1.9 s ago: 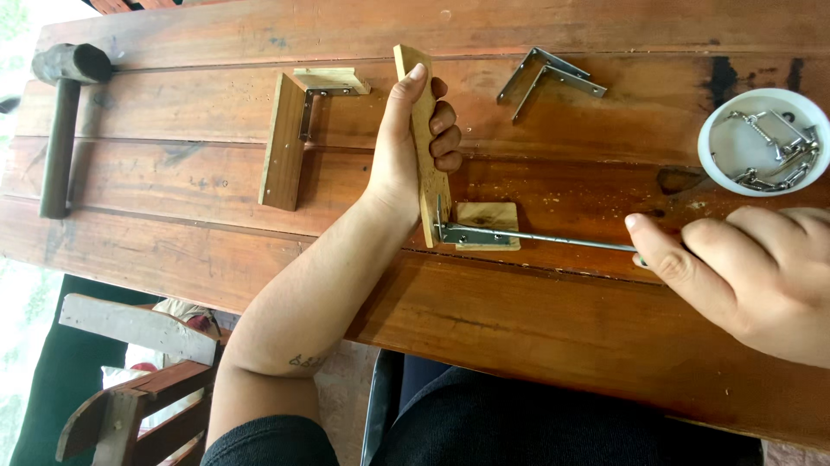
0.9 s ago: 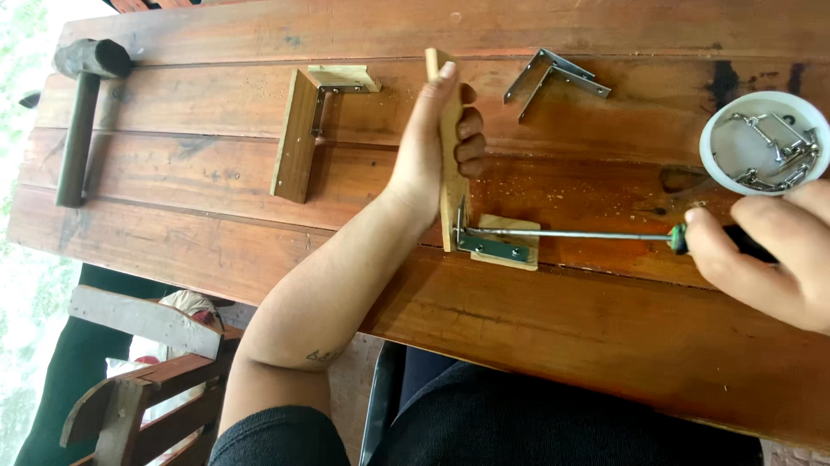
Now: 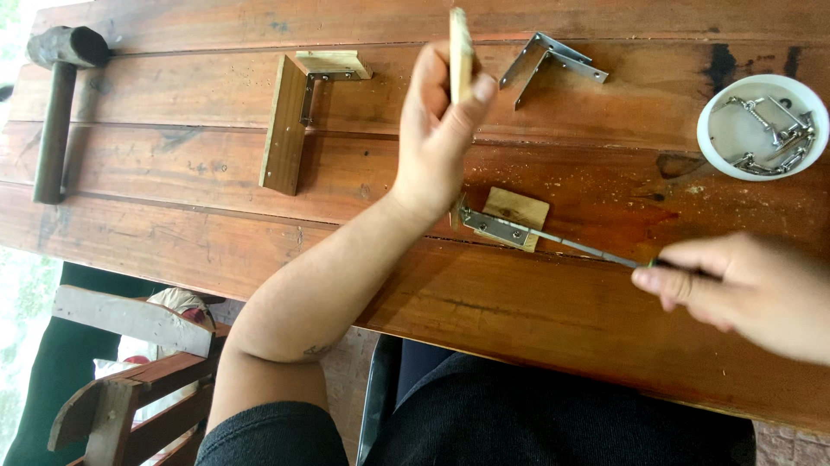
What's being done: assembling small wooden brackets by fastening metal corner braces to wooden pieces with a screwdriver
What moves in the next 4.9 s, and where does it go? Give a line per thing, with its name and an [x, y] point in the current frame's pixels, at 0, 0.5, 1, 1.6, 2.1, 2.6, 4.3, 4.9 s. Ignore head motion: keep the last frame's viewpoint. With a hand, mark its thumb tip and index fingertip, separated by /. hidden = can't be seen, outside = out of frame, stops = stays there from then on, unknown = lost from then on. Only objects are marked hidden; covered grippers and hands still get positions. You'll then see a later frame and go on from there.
screwdriver with black and green handle: [603, 255] [608, 213] [616, 221] [609, 245] [613, 227] [613, 232] hidden [628, 254]
wooden bracket with metal corner brace: [464, 168] [438, 152] [449, 164] [449, 167] [444, 154] [447, 171] [450, 175] [454, 178]
left hand: [488, 83]/[474, 77] [395, 29]/[441, 53] [422, 51]/[458, 75] [425, 63]/[459, 77] [416, 36]/[448, 72] [427, 56]/[454, 95] [434, 65]/[448, 98] [441, 70]/[455, 99]
right hand: [639, 275]/[676, 318] [676, 235]/[669, 192] [675, 228]/[674, 173] [650, 276]/[666, 241] [690, 245]/[677, 200] [661, 238]/[712, 203] unknown

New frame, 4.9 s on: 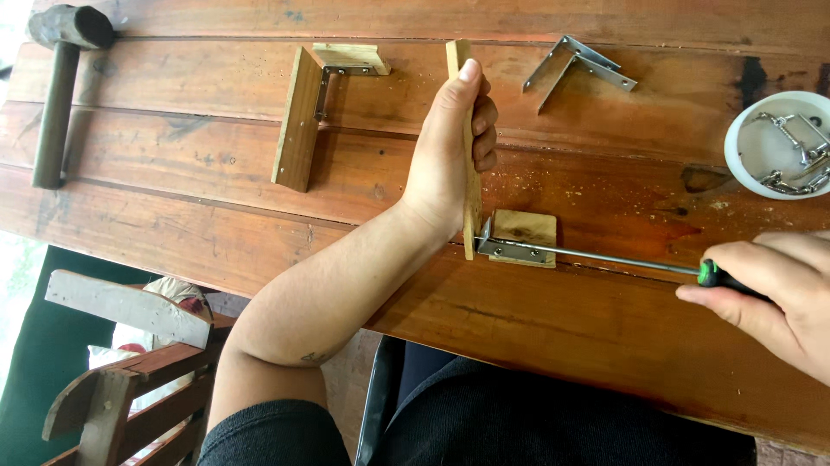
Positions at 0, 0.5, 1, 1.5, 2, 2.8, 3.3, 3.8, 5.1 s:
screwdriver with black and green handle: [645, 264] [627, 268] [642, 250] [642, 264] [637, 288] [641, 257] [609, 256] [630, 224] [633, 238]
wooden bracket with metal corner brace: [473, 181] [469, 178] [470, 180] [479, 183] [483, 185] [480, 184] [466, 165] [460, 153] [465, 159]
left hand: [468, 69]/[479, 99] [460, 79]/[463, 100] [448, 66]/[482, 95] [469, 70]/[495, 96] [480, 81]/[505, 99] [468, 64]/[488, 96] [469, 72]/[477, 49] [411, 48]/[447, 64] [441, 52]/[474, 62]
right hand: [684, 298]/[714, 269] [685, 280]/[690, 323] [773, 250]/[671, 223] [722, 272]/[663, 243] [685, 322]/[655, 280] [688, 277]/[749, 249] [660, 280]/[662, 310] [694, 242]/[698, 202] [701, 257]/[710, 224]

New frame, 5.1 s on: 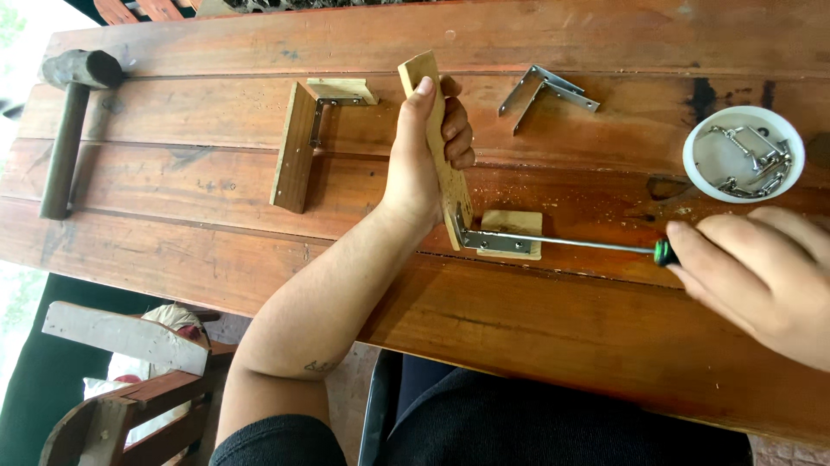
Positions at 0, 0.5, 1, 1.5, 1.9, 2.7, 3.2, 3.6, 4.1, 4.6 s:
screwdriver with black and green handle: [607, 247] [606, 253] [600, 252] [596, 240] [589, 258] [594, 245] [597, 269] [614, 174] [535, 224] [520, 295]
wooden bracket with metal corner brace: [450, 180] [455, 186] [444, 179] [444, 185] [447, 184] [443, 191] [447, 190] [458, 180] [462, 174] [486, 184]
left hand: [423, 87]/[453, 95] [440, 90]/[457, 111] [430, 89]/[437, 111] [426, 95]/[439, 110] [450, 112]/[455, 107] [424, 100]/[437, 117] [444, 112]/[455, 120] [418, 68]/[443, 108] [414, 77]/[467, 81] [441, 171]/[499, 66]
right hand: [669, 262]/[673, 232] [653, 274]/[667, 238] [645, 288]/[674, 266] [644, 250]/[674, 226] [641, 272]/[649, 298] [645, 253]/[661, 221] [649, 278]/[640, 313] [612, 246]/[641, 221] [558, 244]/[555, 224] [563, 274]/[557, 261]

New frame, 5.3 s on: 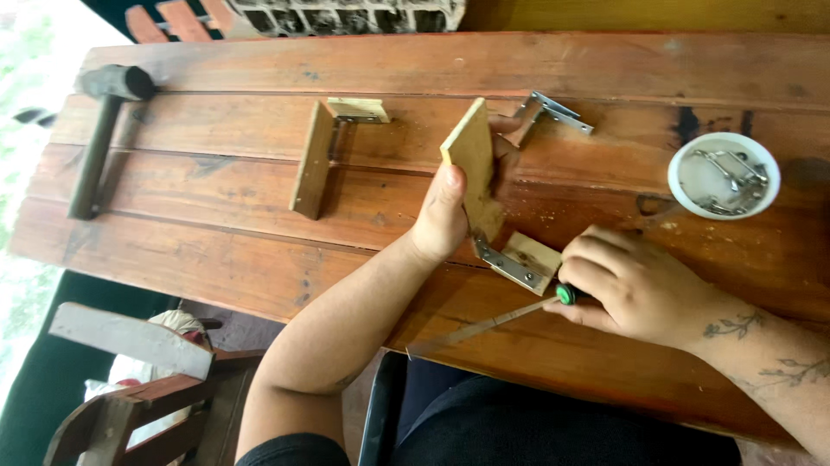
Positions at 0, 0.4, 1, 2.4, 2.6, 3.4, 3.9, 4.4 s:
screwdriver with black and green handle: [512, 315] [586, 289] [593, 284] [593, 280] [604, 278] [592, 283] [606, 274] [587, 281]
wooden bracket with metal corner brace: [482, 202] [475, 209] [461, 216] [466, 216] [466, 217] [462, 221] [464, 219] [454, 213]
left hand: [454, 174]/[518, 128] [459, 177]/[508, 153] [438, 199]/[484, 158] [458, 188]/[469, 168] [456, 195]/[469, 148] [449, 193]/[459, 178] [442, 187]/[456, 177] [438, 202]/[447, 165]
right hand: [547, 306]/[566, 280] [629, 308]/[629, 283] [637, 311]/[645, 284] [638, 299]/[621, 300] [656, 304]/[655, 272] [641, 303]/[615, 306] [650, 289]/[667, 263] [636, 292]/[627, 331]

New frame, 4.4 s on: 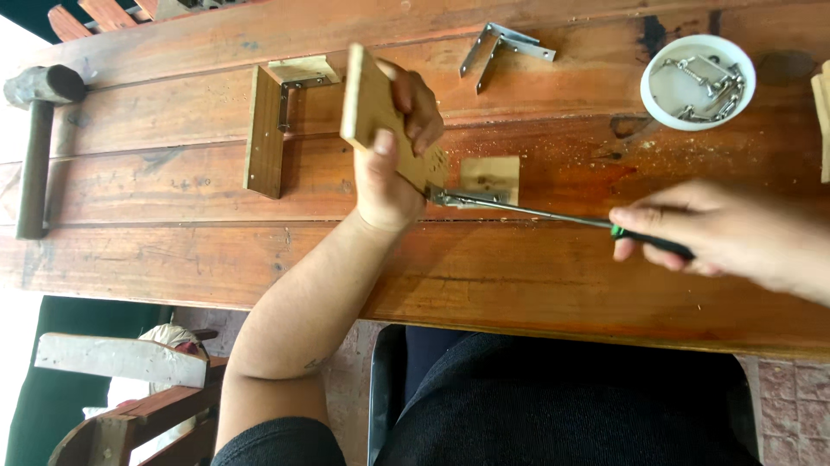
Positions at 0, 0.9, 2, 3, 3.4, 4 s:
screwdriver with black and green handle: [573, 217] [581, 213] [586, 218] [591, 202] [581, 216] [579, 221]
left hand: [392, 134]/[400, 96] [372, 116]/[396, 108] [387, 118]/[409, 112] [370, 85]/[412, 89] [394, 109]/[409, 111] [411, 125]/[417, 111]
right hand: [625, 220]/[621, 263] [629, 223]/[612, 199] [641, 225]/[621, 185] [648, 216]/[627, 169] [624, 225]/[669, 198] [625, 228]/[639, 268]

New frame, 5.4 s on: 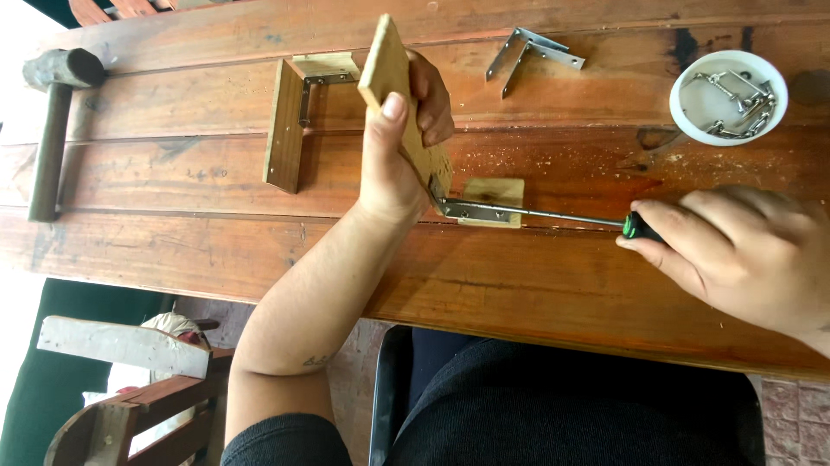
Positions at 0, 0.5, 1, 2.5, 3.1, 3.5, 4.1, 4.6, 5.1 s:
screwdriver with black and green handle: [580, 219] [567, 225] [589, 94] [605, 114] [660, 271] [611, 244] [628, 234] [627, 213] [631, 212]
wooden bracket with metal corner brace: [418, 140] [413, 129] [461, 143] [513, 201] [485, 175] [467, 191] [476, 163] [493, 143] [496, 142]
left hand: [407, 105]/[422, 103] [417, 145]/[421, 99] [388, 65]/[414, 83] [518, 224]/[506, 155] [467, 197]/[473, 161] [475, 197]/[468, 188] [501, 175]/[498, 148] [506, 156]/[496, 139] [519, 152]/[514, 151]
right hand: [624, 239]/[648, 214] [617, 253]/[609, 269] [572, 151]/[582, 156] [610, 188]/[627, 174] [700, 325]/[693, 290] [656, 290]/[659, 265] [675, 283]/[677, 260] [672, 265]/[681, 243] [676, 260]/[683, 243]

